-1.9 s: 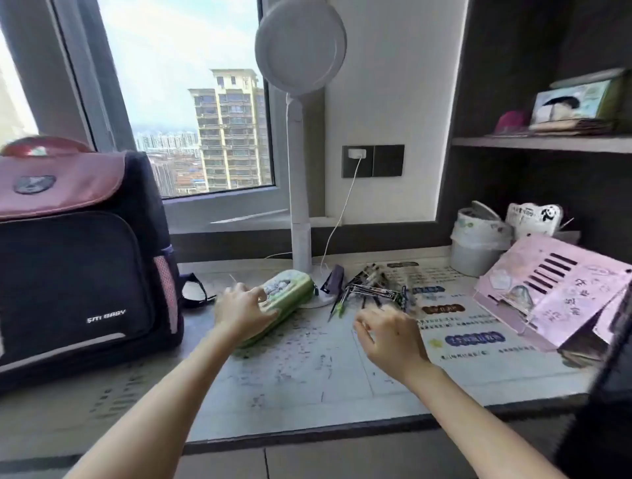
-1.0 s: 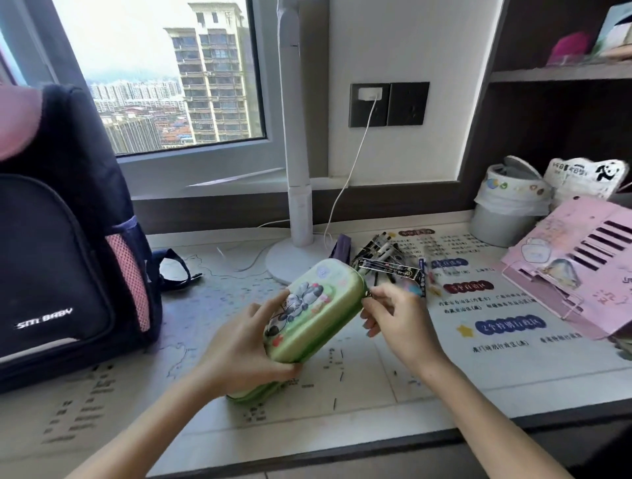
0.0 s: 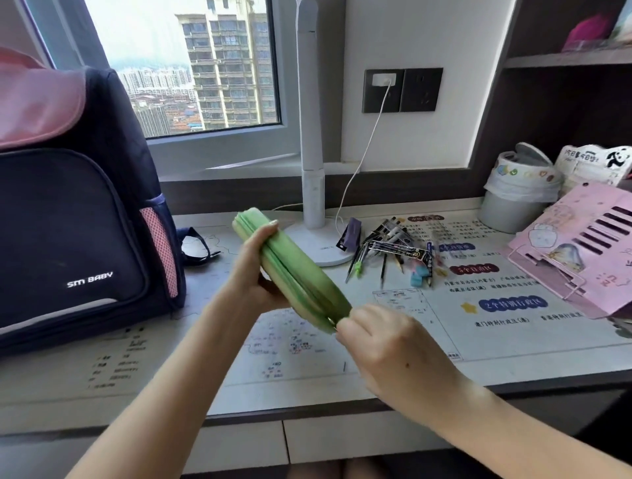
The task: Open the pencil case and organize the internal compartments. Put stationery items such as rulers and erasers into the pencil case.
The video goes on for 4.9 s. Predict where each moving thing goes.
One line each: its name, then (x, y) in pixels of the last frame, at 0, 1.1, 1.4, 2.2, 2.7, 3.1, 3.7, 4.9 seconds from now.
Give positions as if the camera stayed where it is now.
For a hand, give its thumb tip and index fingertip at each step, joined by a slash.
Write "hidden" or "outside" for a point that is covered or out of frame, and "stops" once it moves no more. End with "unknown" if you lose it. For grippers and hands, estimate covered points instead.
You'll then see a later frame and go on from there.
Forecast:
green zippered pencil case: (294, 273) (359, 330) (344, 314) (341, 312) (341, 308) (344, 315) (339, 318) (339, 318)
clear plastic ruler: hidden hidden hidden hidden (406, 239) (383, 341) (344, 349) (344, 349)
left hand: (286, 226)/(301, 255) (399, 336)/(386, 280) (363, 263)/(349, 265) (316, 274)/(322, 267) (333, 354)/(342, 332) (309, 306)/(317, 304) (307, 277)/(306, 271) (318, 244)/(324, 246)
right hand: (364, 339)/(358, 347) (427, 297)/(415, 284) (413, 337)/(408, 310) (440, 264)/(438, 265) (446, 285)/(440, 273) (453, 346)/(443, 338) (431, 281)/(420, 276) (405, 313)/(393, 307)

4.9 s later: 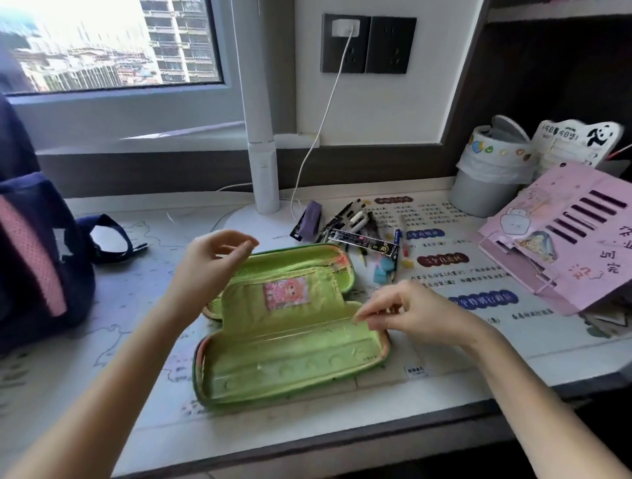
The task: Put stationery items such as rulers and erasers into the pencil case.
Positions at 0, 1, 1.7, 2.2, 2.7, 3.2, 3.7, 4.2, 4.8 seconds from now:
clear plastic set square: hidden hidden (348, 222) (303, 277) (278, 347) (278, 347) (278, 347) (278, 347) hidden
left hand: (256, 241)/(263, 243) (304, 223)/(313, 225) (291, 241)/(299, 241) (277, 285)/(284, 284) (285, 278)/(289, 272) (269, 288)/(268, 273) (264, 281)/(263, 265) (261, 281)/(261, 268) (264, 290)/(262, 276)
right hand: (363, 323)/(349, 316) (363, 237)/(379, 235) (371, 222)/(366, 217) (349, 260)/(339, 266) (401, 223)/(396, 227) (310, 358)/(298, 356) (330, 227)/(338, 203) (346, 210)/(335, 209) (331, 360)/(328, 363)

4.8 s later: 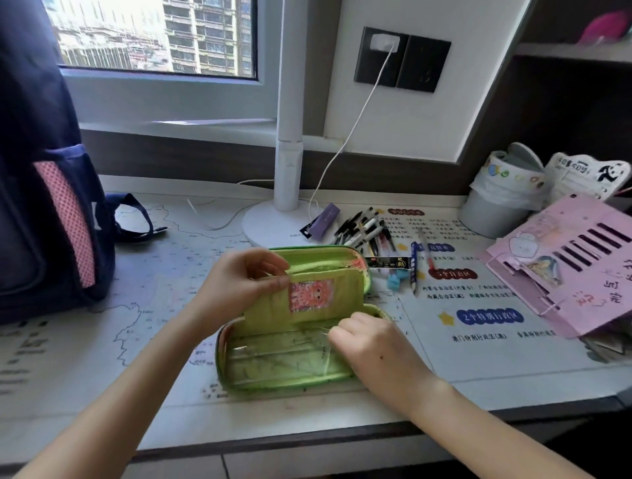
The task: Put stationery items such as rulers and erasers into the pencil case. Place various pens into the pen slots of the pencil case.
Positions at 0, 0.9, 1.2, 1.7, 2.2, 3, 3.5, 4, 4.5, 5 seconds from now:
green zippered pencil case: (301, 319) (306, 320) (306, 320) (311, 317) stops
purple rectangular eraser: (323, 220) (323, 220) (322, 218) (339, 213) (286, 241) (289, 277) stops
black and white refill packet: (308, 229) (308, 229) (308, 229) (308, 229) (308, 229) (321, 213) (333, 224) (334, 220) (302, 254) (287, 260)
left hand: (291, 283)/(291, 269) (251, 256)/(255, 252) (252, 232)/(256, 226) (288, 274)/(283, 266) (287, 278)/(277, 270) (270, 255)/(268, 260) (281, 266)/(276, 263) (272, 249)/(272, 255) (270, 246)/(273, 252) (271, 249)/(268, 254)
right hand: (347, 357)/(347, 360) (356, 236)/(354, 234) (301, 211)/(328, 217) (339, 217)/(335, 217) (309, 254)/(301, 245) (307, 233)/(320, 233) (359, 231)/(349, 230) (367, 224)/(366, 217) (349, 244)/(340, 245) (307, 262)/(314, 254)

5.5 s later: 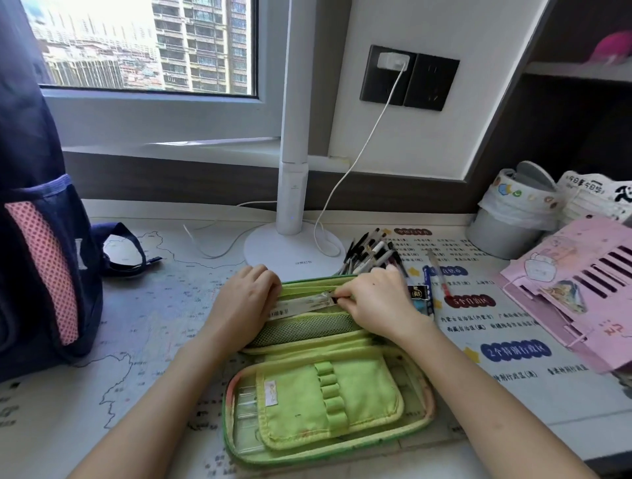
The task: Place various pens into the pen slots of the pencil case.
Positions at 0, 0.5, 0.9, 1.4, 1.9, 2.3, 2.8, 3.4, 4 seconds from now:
green zippered pencil case: (324, 361) (324, 361) (326, 375) (332, 390) (331, 391) stops
silver and green compass: hidden hidden hidden (386, 236) (316, 310) (328, 320) (325, 330) hidden hidden
left hand: (278, 285)/(276, 288) (275, 296)/(278, 290) (276, 302)/(281, 299) (281, 314)/(286, 314) (282, 311)/(286, 311) (310, 330)/(298, 315) (314, 325)/(318, 320) (293, 290)/(293, 309) (297, 321)/(289, 323)
right hand: (331, 290)/(325, 283) (344, 259)/(366, 273) (351, 268)/(357, 273) (401, 222)/(392, 231) (320, 305)/(318, 302) (337, 322)/(341, 326) (343, 340)/(336, 306) (348, 259)/(351, 247) (379, 235)/(368, 236)

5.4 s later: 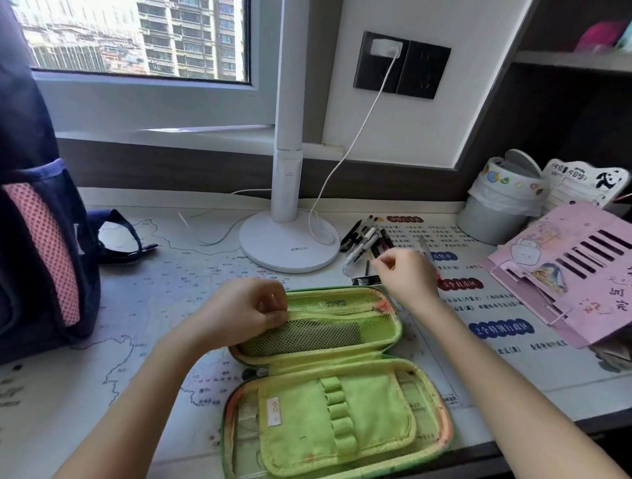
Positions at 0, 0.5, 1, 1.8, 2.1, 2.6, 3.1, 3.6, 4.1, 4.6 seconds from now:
thin black stick: (367, 269) (342, 281) (311, 296) hidden hidden hidden hidden hidden hidden hidden
black gold-printed lead packet: (368, 281) (368, 281) (368, 281) (399, 268) (339, 317) (311, 313) (331, 316) hidden hidden hidden
left hand: (290, 315)/(288, 313) (298, 317)/(297, 314) (294, 313)/(297, 311) (281, 291)/(286, 292) (286, 303)/(289, 301) (283, 292)/(274, 300) (293, 315)/(295, 310) (351, 303)/(355, 302) (386, 305)/(374, 291) (368, 295)/(373, 290)
right hand: (376, 257)/(376, 268) (379, 247)/(385, 257) (293, 277)/(293, 282) (400, 266)/(399, 268) (359, 316)/(356, 313) (339, 322)/(340, 324) (345, 305)/(333, 298) (380, 301)/(379, 294) (392, 297)/(380, 295) (391, 301)/(379, 291)

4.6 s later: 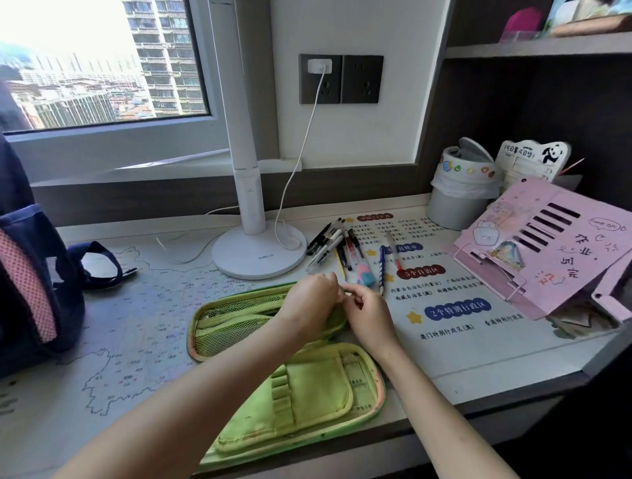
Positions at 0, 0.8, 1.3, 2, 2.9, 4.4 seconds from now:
blue dotted pencil: (381, 270) (381, 261) (347, 250) (213, 375) (261, 368) (261, 368)
white gel pen: (326, 251) (326, 251) (326, 251) (326, 251) (319, 247) (244, 378)
left hand: (322, 291)/(328, 286) (206, 306)/(204, 307) (208, 308)/(207, 301) (173, 376)/(180, 381) (223, 332)/(224, 334) (225, 384)/(237, 372)
right hand: (344, 294)/(335, 286) (371, 268)/(372, 279) (363, 269)/(364, 272) (301, 332)/(298, 345) (300, 255)/(332, 255) (309, 352)/(311, 360)

